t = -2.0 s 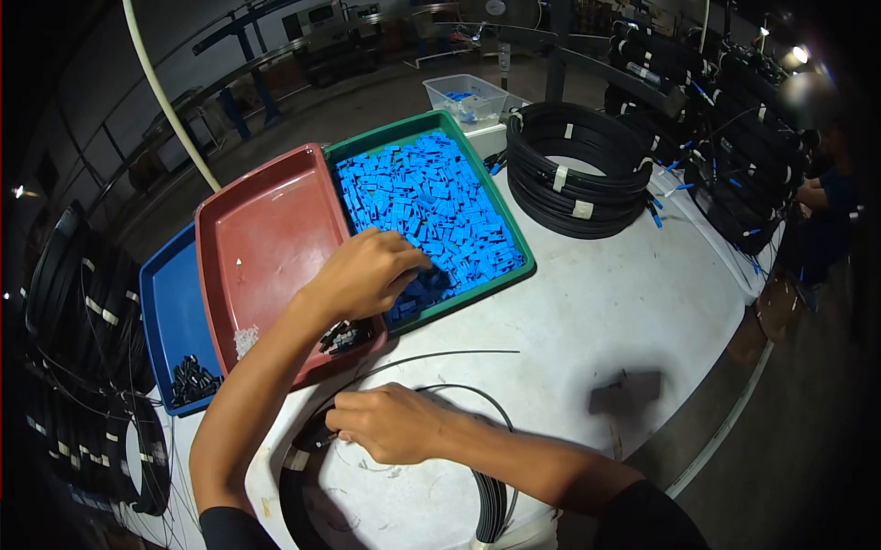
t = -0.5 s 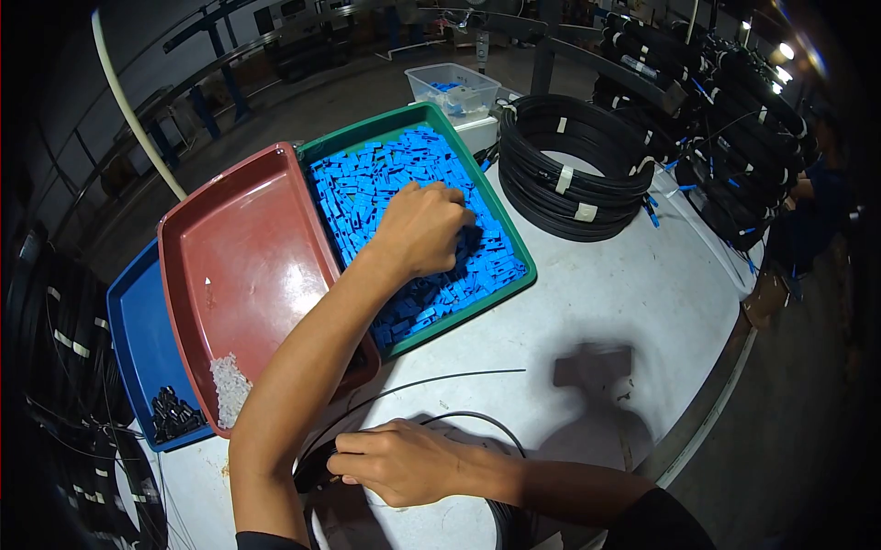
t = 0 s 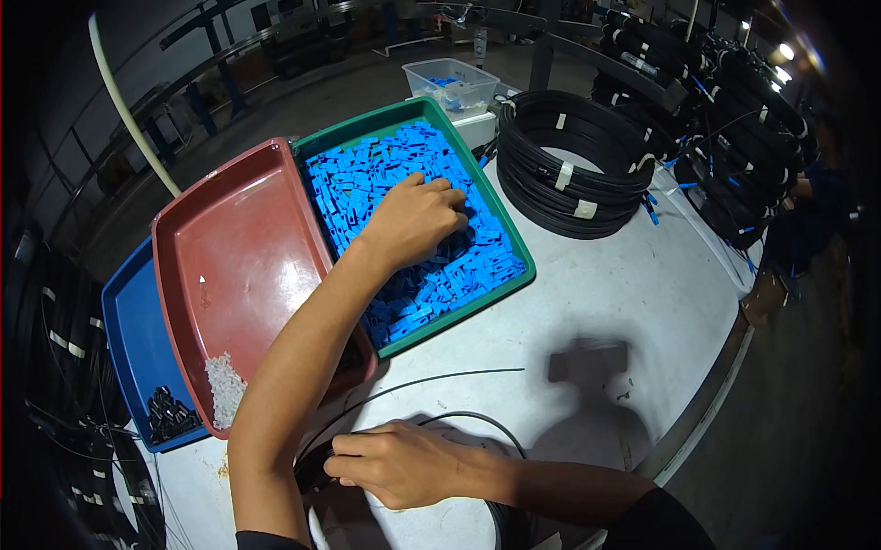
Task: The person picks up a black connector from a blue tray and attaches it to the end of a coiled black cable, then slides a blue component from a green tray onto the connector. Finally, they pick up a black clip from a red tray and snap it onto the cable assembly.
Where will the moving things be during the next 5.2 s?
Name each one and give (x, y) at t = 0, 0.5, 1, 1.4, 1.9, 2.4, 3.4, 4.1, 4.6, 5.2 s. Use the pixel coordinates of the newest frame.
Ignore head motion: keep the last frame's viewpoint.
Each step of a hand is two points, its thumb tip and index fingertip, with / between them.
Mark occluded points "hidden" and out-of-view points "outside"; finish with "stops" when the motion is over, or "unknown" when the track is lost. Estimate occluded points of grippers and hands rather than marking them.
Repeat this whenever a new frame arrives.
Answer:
coiled black cable: (410, 509) (406, 511) outside outside outside outside outside outside outside outside
small blue connector housing: hidden hidden (281, 362) (266, 455) (284, 472) hidden hidden hidden (264, 474) (285, 469)
left hand: (441, 231)/(456, 229) (426, 236)/(431, 221) (292, 376)/(288, 355) (284, 464)/(281, 448) (305, 477)/(299, 463) (311, 486)/(299, 483) (314, 486)/(300, 484) (311, 482)/(301, 480) (275, 471)/(240, 455) (298, 473)/(272, 476)
right hand: (345, 480)/(345, 471) (349, 480)/(347, 474) (344, 474)/(338, 465) (342, 474)/(326, 470) (339, 482)/(320, 480) (343, 492)/(323, 488) (339, 501)/(326, 491) (343, 497)/(326, 491) (333, 483)/(318, 476) (336, 459)/(324, 454)

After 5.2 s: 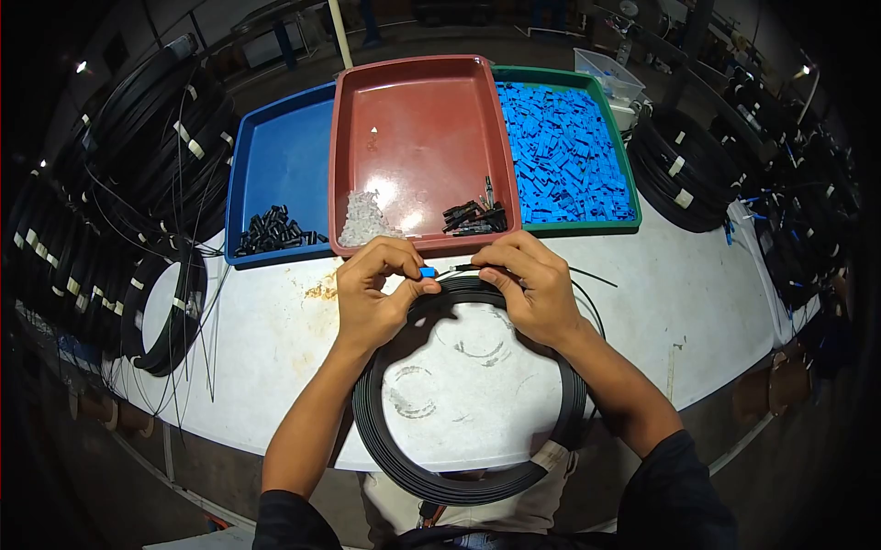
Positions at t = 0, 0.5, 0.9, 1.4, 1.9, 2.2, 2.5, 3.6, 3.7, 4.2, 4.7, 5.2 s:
small blue connector housing: (427, 272) (438, 277) (438, 282) (443, 287) (441, 284) (444, 291) (446, 298) (448, 301) (447, 302) (447, 302) (446, 302) hidden
left hand: (434, 282)/(412, 274) (441, 288)/(430, 279) (445, 289)/(434, 250) (447, 295)/(437, 263) (450, 291)/(441, 260) (450, 298)/(445, 281) (452, 304)/(447, 288) (454, 306)/(448, 293) (456, 307)/(449, 293) (453, 307)/(446, 295) (453, 306)/(446, 295) (449, 299)/(451, 285)
right hand: (484, 272)/(480, 261) (482, 279)/(476, 267) (483, 281)/(473, 267) (471, 295)/(483, 276) (479, 284)/(483, 272) (484, 284)/(484, 276) (487, 287)/(484, 282) (482, 291)/(479, 283) (480, 294)/(477, 286) (483, 289)/(480, 282) (478, 298)/(476, 286) (471, 299)/(474, 281)

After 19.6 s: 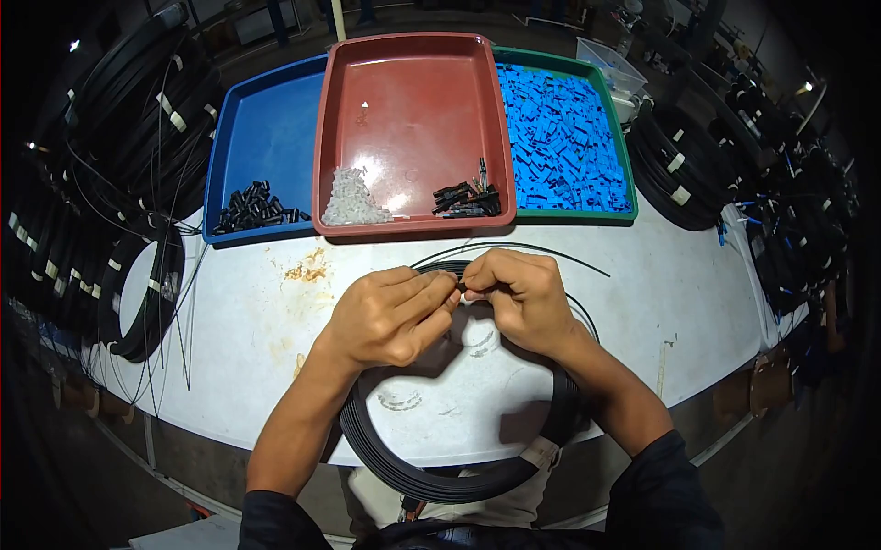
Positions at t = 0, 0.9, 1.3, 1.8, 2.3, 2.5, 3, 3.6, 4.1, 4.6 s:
left hand: (450, 295)/(441, 301) (441, 299)/(435, 299) (444, 296)/(445, 295) (432, 294)/(437, 283) (444, 279)/(438, 230) (444, 280)/(437, 231) (442, 282)/(442, 237) (452, 292)/(449, 281) (449, 302)/(451, 294) (445, 287)/(443, 233)
right hand: (492, 285)/(475, 282) (481, 282)/(476, 281) (497, 287)/(482, 284) (465, 283)/(471, 270) (472, 275)/(482, 263) (474, 273)/(484, 261) (472, 276)/(480, 262) (481, 285)/(477, 278) (491, 286)/(477, 283) (498, 276)/(486, 274)

